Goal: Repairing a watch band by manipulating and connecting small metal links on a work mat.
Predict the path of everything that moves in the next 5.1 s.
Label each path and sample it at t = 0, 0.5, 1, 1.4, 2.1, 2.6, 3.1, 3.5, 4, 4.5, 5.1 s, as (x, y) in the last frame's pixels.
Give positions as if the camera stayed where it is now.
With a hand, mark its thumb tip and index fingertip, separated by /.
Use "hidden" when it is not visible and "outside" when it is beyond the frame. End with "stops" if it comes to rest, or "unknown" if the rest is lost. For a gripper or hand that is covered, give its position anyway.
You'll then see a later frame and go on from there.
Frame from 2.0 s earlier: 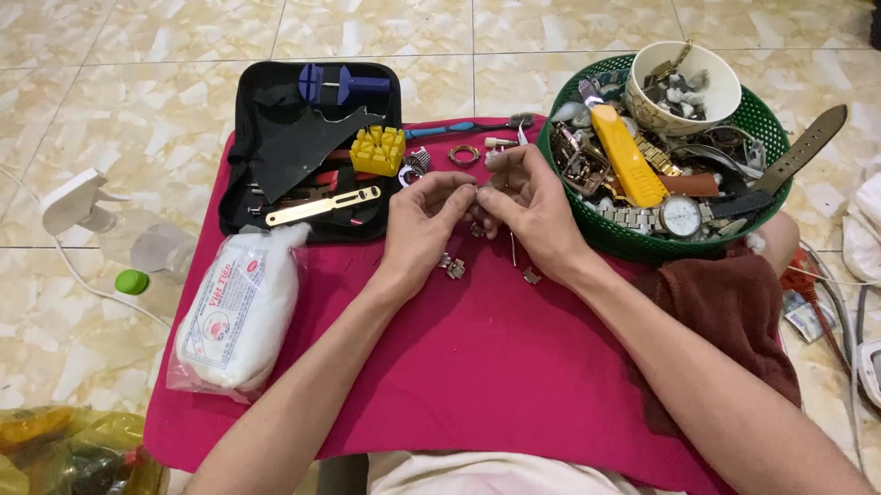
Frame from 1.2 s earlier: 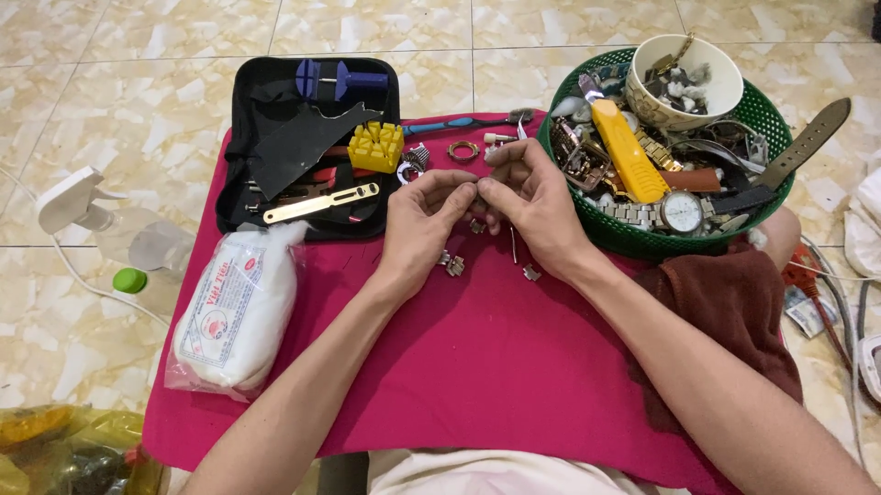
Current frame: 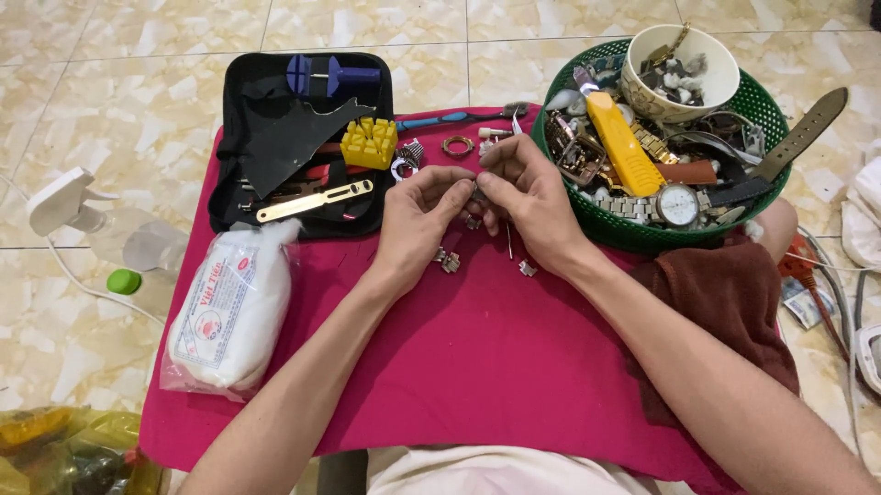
right hand: (483, 174)/(483, 158) (479, 176)/(476, 165) (477, 184)/(473, 169) (478, 179)/(473, 171) (476, 181)/(471, 175) (477, 180)/(470, 178) (476, 174)/(469, 178) (475, 179)/(467, 180) (477, 183)/(467, 176) (478, 185)/(467, 171) (478, 181)/(473, 176)

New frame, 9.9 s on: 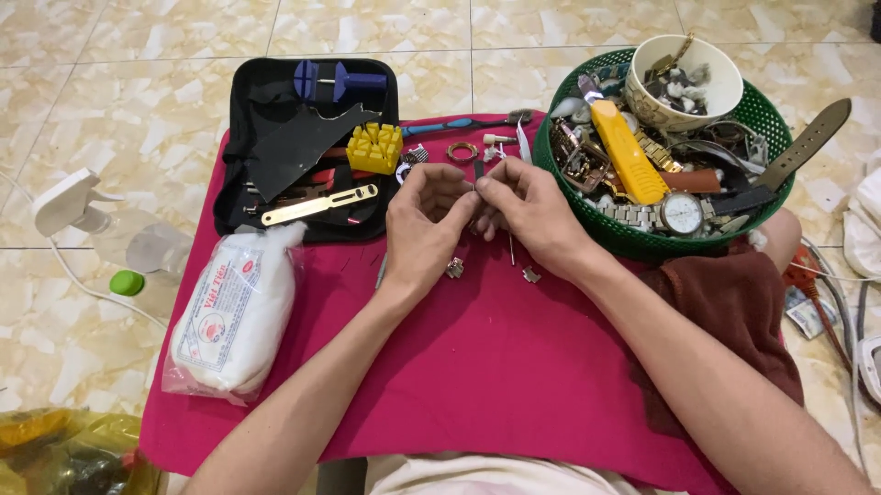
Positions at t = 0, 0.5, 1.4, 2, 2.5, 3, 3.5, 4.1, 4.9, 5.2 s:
left hand: (472, 197)/(463, 176) (474, 197)/(466, 181) (472, 193)/(471, 180) (470, 193)/(474, 179) (467, 192)/(471, 178) (476, 202)/(479, 180) (468, 196)/(475, 173) (474, 200)/(482, 182) stops
right hand: (482, 181)/(479, 192) (483, 180)/(477, 182) (483, 185)/(483, 173) (485, 189)/(486, 177) (484, 187)/(485, 177) (484, 185)/(485, 176) (482, 195)/(484, 183) (487, 189)/(488, 179) stops

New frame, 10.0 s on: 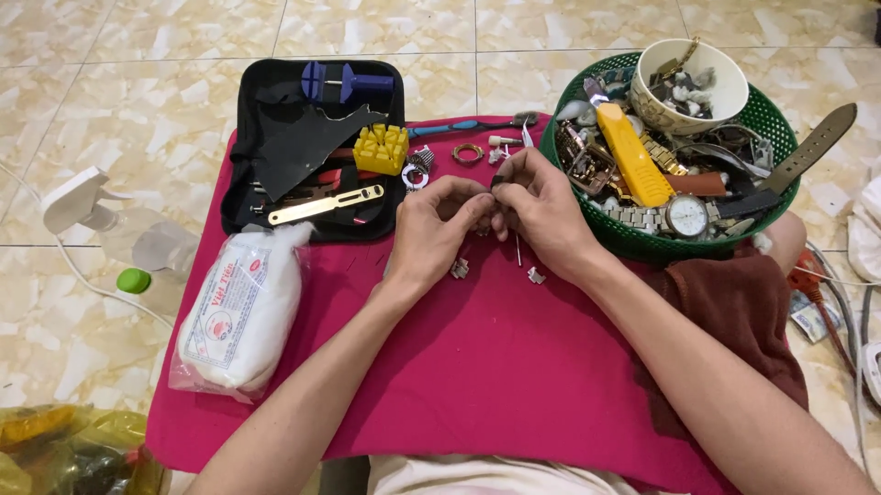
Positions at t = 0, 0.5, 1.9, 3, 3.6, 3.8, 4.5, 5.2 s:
small silver watch link: hidden (491, 194) hidden (491, 191) (488, 186) (484, 187) (474, 179) (481, 188)
left hand: (485, 200)/(488, 194) (484, 202)/(487, 194) (484, 204)/(487, 198) (498, 207)/(487, 188) (485, 202)/(482, 190) (482, 204)/(482, 193) (468, 185)/(468, 179) (477, 197)/(479, 182)

